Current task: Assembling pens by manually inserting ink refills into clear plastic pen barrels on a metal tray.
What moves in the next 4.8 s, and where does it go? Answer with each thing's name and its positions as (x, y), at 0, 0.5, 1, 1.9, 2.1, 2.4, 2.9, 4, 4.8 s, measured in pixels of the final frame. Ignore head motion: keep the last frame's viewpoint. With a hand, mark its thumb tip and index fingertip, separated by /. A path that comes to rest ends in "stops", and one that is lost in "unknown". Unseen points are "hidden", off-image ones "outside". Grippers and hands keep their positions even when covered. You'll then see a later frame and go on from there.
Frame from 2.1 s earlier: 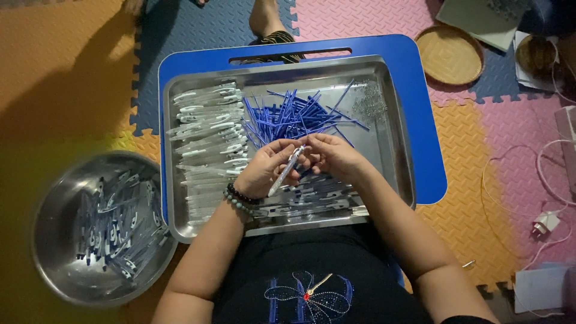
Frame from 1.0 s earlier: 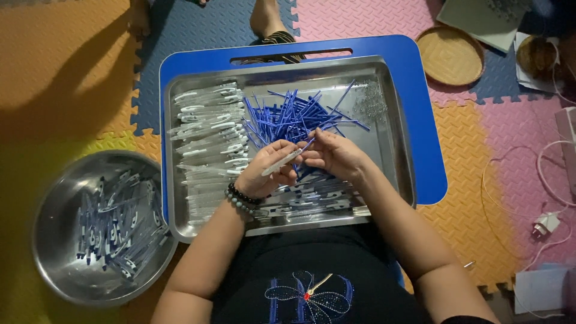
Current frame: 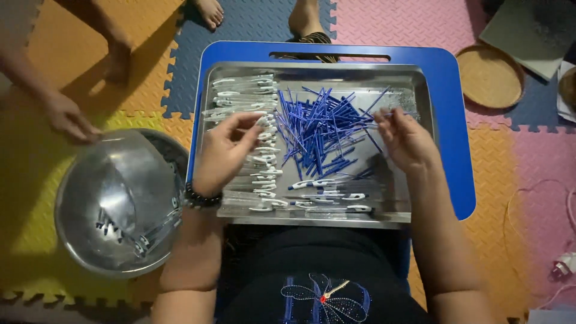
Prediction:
clear pen barrel with white clip: (249, 129) (242, 142) hidden hidden hidden hidden hidden hidden hidden
clear pen barrel with white clip: (319, 183) (319, 183) (322, 182) (339, 161) (322, 151) (321, 154) (320, 154) (320, 171) (319, 176)
blue ink refill: (394, 113) (435, 100) (447, 87) (370, 112) (352, 129) (350, 138) (347, 143) hidden hidden
left hand: (261, 129)/(262, 117) (244, 154)/(256, 146) (296, 173)/(301, 172) (329, 146)/(325, 137) (310, 128)/(313, 122) (308, 130)/(315, 123) (309, 133)/(314, 126) (322, 148)/(320, 132) (323, 154)/(322, 143)
right hand: (400, 110)/(394, 112) (439, 93)/(444, 97) (433, 84)/(431, 89) (345, 126)/(345, 123) (332, 137)/(335, 134) (325, 146)/(330, 140) (322, 151)/(328, 144) (334, 136)/(331, 138) (332, 142)/(333, 146)

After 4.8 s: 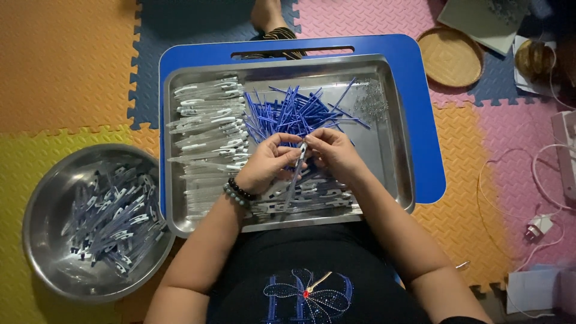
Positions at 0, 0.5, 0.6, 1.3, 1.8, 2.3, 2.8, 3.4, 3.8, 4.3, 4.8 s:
clear pen barrel with white clip: (296, 173) (296, 173) (295, 173) (301, 167) (300, 167) (299, 175) (296, 176) (287, 174) (253, 136) (217, 154) hidden
blue ink refill: hidden hidden hidden hidden hidden (337, 121) (309, 144) (312, 144) (344, 115) (395, 94) (401, 99)
left hand: (299, 151)/(298, 140) (299, 154)/(296, 138) (300, 153)/(297, 140) (303, 170)/(305, 158) (302, 171)/(305, 159) (302, 181)/(306, 169) (298, 174)/(300, 163) (290, 164)/(299, 149) (255, 146)/(252, 118) (221, 161)/(223, 150) (278, 191)/(275, 187)
right hand: (307, 137)/(308, 141) (306, 140)/(308, 144) (305, 140)/(308, 144) (315, 128)/(321, 137) (318, 128)/(320, 132) (345, 108)/(343, 111) (311, 135)/(312, 139) (323, 126)/(317, 131) (357, 102)/(352, 106) (393, 94)/(390, 95) (411, 91)/(399, 96)

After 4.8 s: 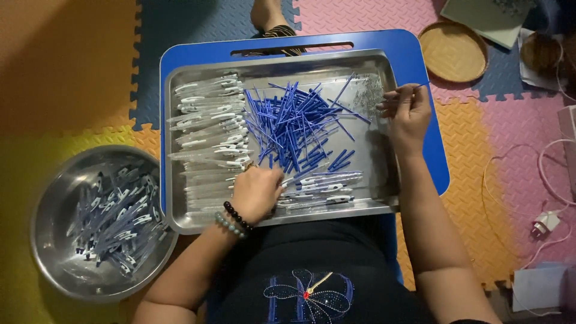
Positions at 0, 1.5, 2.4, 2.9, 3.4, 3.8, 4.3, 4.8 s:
clear pen barrel with white clip: (298, 177) (289, 159) (292, 157) (290, 158) (296, 168) (295, 175) (294, 176) (282, 166)
blue ink refill: (401, 95) (318, 143) (320, 139) hidden hidden hidden hidden hidden
blue ink refill: hidden hidden hidden hidden hidden (325, 129) (306, 138) (309, 139)
left hand: (278, 188)/(276, 185) (285, 135)/(288, 123) (288, 133)/(287, 121) (287, 136)/(289, 127) (302, 152)/(304, 144) (301, 156)/(306, 148) (298, 149)/(298, 135) (290, 143)/(294, 144)
right hand: (412, 87)/(399, 92) (293, 153)/(299, 144) (300, 146)/(307, 118) (310, 145)/(322, 106) (306, 136)/(308, 143) (350, 105)/(342, 105) (312, 133)/(307, 135) (320, 124)/(314, 129)

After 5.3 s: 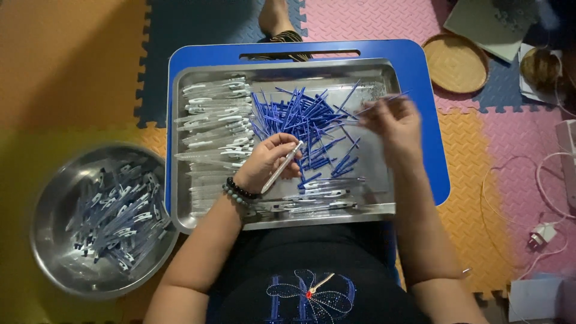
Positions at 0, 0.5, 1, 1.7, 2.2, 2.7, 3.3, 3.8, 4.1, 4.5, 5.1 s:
clear pen barrel with white clip: (282, 167) (282, 168) (119, 154) hidden hidden hidden hidden hidden hidden hidden hidden
clear pen barrel with white clip: (332, 183) (332, 183) (332, 183) (332, 183) (334, 181) (331, 175) (304, 136) (305, 163) stops
blue ink refill: (383, 102) (408, 99) (312, 147) (347, 95) (384, 108) (369, 111) (354, 103) (330, 134) (333, 133) (333, 135) (331, 141)
left hand: (294, 143)/(295, 140) (291, 143)/(293, 140) (123, 153)/(116, 138) (114, 181)/(102, 169) (312, 180)/(322, 179) (306, 166)/(312, 169) (296, 115)/(301, 116) (301, 138)/(302, 135) (301, 138)/(301, 130) (301, 137)/(299, 129) (302, 139)/(295, 131)
right hand: (382, 101)/(383, 101) (404, 98)/(405, 101) (291, 165)/(283, 139) (334, 110)/(328, 105) (395, 94)/(371, 107) (365, 109)/(362, 110) (351, 110)/(342, 115) (310, 149)/(313, 143) (312, 147)/(316, 139) (312, 149)/(317, 138) (307, 155)/(312, 144)

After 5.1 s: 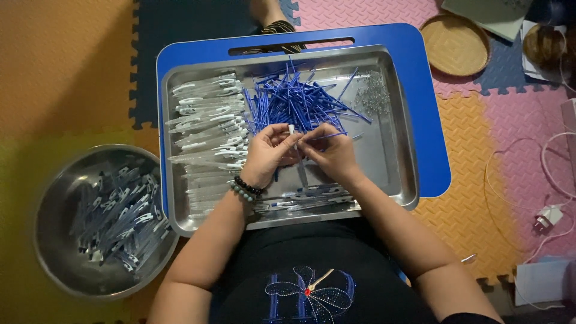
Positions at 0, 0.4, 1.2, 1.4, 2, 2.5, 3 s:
clear pen barrel with white clip: (298, 156) (297, 155) (301, 174) (298, 181) (294, 173) (292, 175) (286, 171)
blue ink refill: hidden hidden hidden (318, 138) (329, 124) (312, 139) (317, 134)
left hand: (295, 135)/(288, 128) (294, 132)/(290, 127) (308, 151)/(309, 146) (305, 158)/(310, 151) (300, 149)/(306, 134) (302, 148)/(305, 138) (297, 145)/(300, 139)
right hand: (301, 152)/(305, 140) (302, 140)/(309, 129) (312, 133)/(313, 137) (331, 113)/(323, 114) (336, 110)/(327, 111) (321, 121)/(316, 126) (332, 116)/(326, 122)

